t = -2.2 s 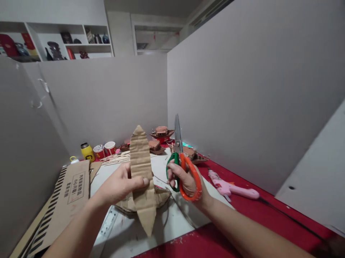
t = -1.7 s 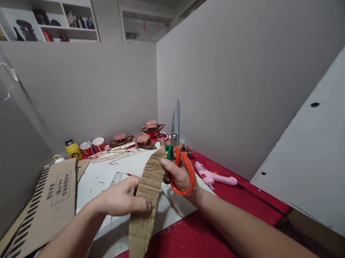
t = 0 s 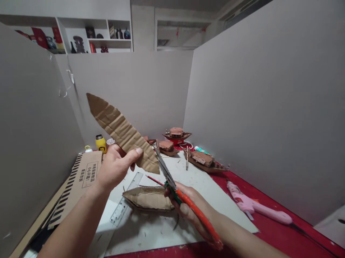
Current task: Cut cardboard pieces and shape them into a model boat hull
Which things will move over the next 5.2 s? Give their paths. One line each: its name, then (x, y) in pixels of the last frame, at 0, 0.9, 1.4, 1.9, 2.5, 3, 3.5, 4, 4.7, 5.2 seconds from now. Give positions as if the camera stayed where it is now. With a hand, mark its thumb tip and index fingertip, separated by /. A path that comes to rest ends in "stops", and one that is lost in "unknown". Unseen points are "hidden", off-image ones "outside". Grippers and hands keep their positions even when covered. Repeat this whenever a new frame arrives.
flat pointed cardboard strip: (124, 134) (130, 138) (131, 136) (134, 140) (139, 143) (139, 142) (143, 148) (169, 189) (170, 153) (128, 143)
scissors with orange and green handles: (175, 188) (174, 189) (174, 189) (174, 189) (175, 185) (175, 186) (190, 168) (207, 162) (232, 152) (184, 172)
left hand: (144, 150)/(138, 159) (150, 155)/(149, 151) (153, 155)/(153, 150) (156, 157)/(155, 152) (159, 156)/(160, 154) (157, 154)/(159, 148) (153, 157)/(155, 153) (166, 203)/(172, 201) (174, 170)/(176, 163) (143, 151)/(138, 154)
right hand: (180, 207)/(169, 201) (172, 205)/(169, 206) (177, 205)/(168, 202) (174, 200)/(174, 206) (171, 197)/(175, 203) (170, 194)/(177, 205) (186, 178)/(181, 185) unknown

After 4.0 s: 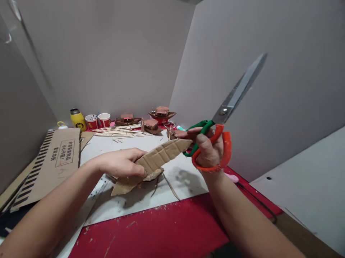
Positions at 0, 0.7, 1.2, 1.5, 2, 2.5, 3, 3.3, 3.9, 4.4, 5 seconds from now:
flat pointed cardboard strip: (151, 163) (154, 129) (103, 113) (96, 111) (105, 115) (108, 120) (107, 115) (106, 115) (104, 116) (113, 124) (115, 128)
scissors with orange and green handles: (189, 136) (214, 126) (167, 147) (156, 162) (154, 162) (156, 161) (155, 161) (155, 161) (155, 164) (155, 161) (152, 162)
left hand: (147, 177)/(153, 175) (157, 145)/(159, 139) (123, 124)/(117, 128) (120, 129)/(120, 124) (126, 131)/(122, 127) (126, 133)/(117, 140) (128, 130)/(124, 126) (127, 129)/(123, 127) (125, 128)/(122, 128) (132, 134)/(125, 131) (128, 125)/(130, 116)

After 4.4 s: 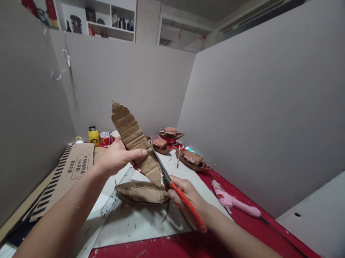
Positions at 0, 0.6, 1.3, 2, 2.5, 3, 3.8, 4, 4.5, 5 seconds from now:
flat pointed cardboard strip: (136, 143) (136, 146) (143, 151) (148, 151) (149, 153) (150, 155) (139, 145) (134, 140) (133, 136) (159, 162)
scissors with orange and green handles: (169, 181) (166, 182) (168, 180) (174, 171) (170, 176) (172, 177) (179, 164) (188, 167) (190, 187) (188, 188)
left hand: (152, 154)/(145, 150) (148, 145)/(148, 137) (149, 145)/(147, 144) (151, 146)/(149, 142) (154, 147)/(152, 143) (157, 152)/(154, 149) (139, 131)/(138, 133) (132, 128)/(128, 127) (128, 130)/(122, 122) (147, 147)/(143, 146)
right hand: (164, 191)/(170, 195) (162, 192)/(170, 197) (164, 190)/(172, 194) (170, 181)/(178, 186) (169, 187)/(173, 189) (170, 186)/(179, 189) (175, 173)/(186, 180) (186, 176)/(197, 183) (194, 182)/(192, 170) (185, 174)/(174, 168)

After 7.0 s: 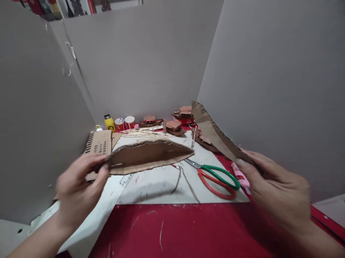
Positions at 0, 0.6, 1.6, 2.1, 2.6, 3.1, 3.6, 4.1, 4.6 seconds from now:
flat pointed cardboard strip: (221, 140) (155, 173) (158, 180) (159, 182) (161, 185) (160, 183) (160, 183) (156, 170) (152, 172)
cardboard boat hull: (146, 157) (153, 183) (159, 185) (159, 186) (161, 190) (160, 187) (160, 187) (154, 172) (151, 173)
left hand: (109, 170)/(110, 164) (120, 161)/(122, 159) (145, 192)/(155, 186) (147, 194)/(157, 185) (142, 182)/(146, 167) (141, 173)/(137, 180) (141, 173)/(138, 177) (142, 153)/(143, 150) (150, 155)/(150, 153)
right hand: (233, 161)/(234, 151) (179, 177)/(165, 174) (180, 168)/(173, 164) (165, 177)/(165, 171) (159, 179)/(162, 177) (159, 179)/(162, 178) (159, 179)/(161, 176) (152, 165)/(150, 166) (146, 166)/(143, 163)

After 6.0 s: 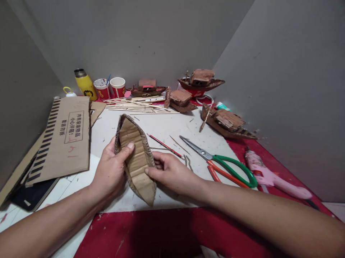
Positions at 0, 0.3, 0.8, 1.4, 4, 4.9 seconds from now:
flat pointed cardboard strip: (136, 159) (136, 157) (135, 167) (138, 181) (159, 188) (145, 205)
cardboard boat hull: (134, 161) (134, 159) (134, 170) (137, 184) (131, 193) (117, 214)
left hand: (137, 143)/(135, 134) (137, 143)/(135, 133) (137, 141)/(138, 137) (146, 152)/(147, 141) (127, 138)/(129, 135) (154, 114)/(161, 114)
right hand: (144, 173)/(136, 167) (144, 175)/(140, 169) (144, 167)/(139, 158) (143, 152)/(144, 154) (165, 202)/(171, 176) (236, 179)/(229, 175)

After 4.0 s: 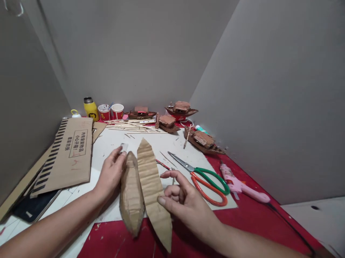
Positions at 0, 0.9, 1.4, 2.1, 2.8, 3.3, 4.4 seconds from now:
flat pointed cardboard strip: (153, 190) (143, 192) (145, 192) (142, 189) (142, 191) (143, 192) (151, 195)
scissors with orange and green handles: (192, 171) (192, 169) (197, 171) (172, 178) (169, 177) (171, 180) (177, 177)
cardboard boat hull: (132, 195) (122, 205) stops
left hand: (129, 151)/(129, 149) (149, 134)/(153, 134) (149, 135)/(153, 132) (140, 132)/(145, 128) (145, 135)/(149, 132) (147, 137)/(151, 134) (157, 145)/(160, 147)
right hand: (158, 199)/(162, 182) (215, 189)/(210, 185) (190, 188)/(194, 186) (178, 206)/(161, 187) (168, 203)/(158, 186) (168, 192)/(165, 193) (169, 186)/(172, 191)

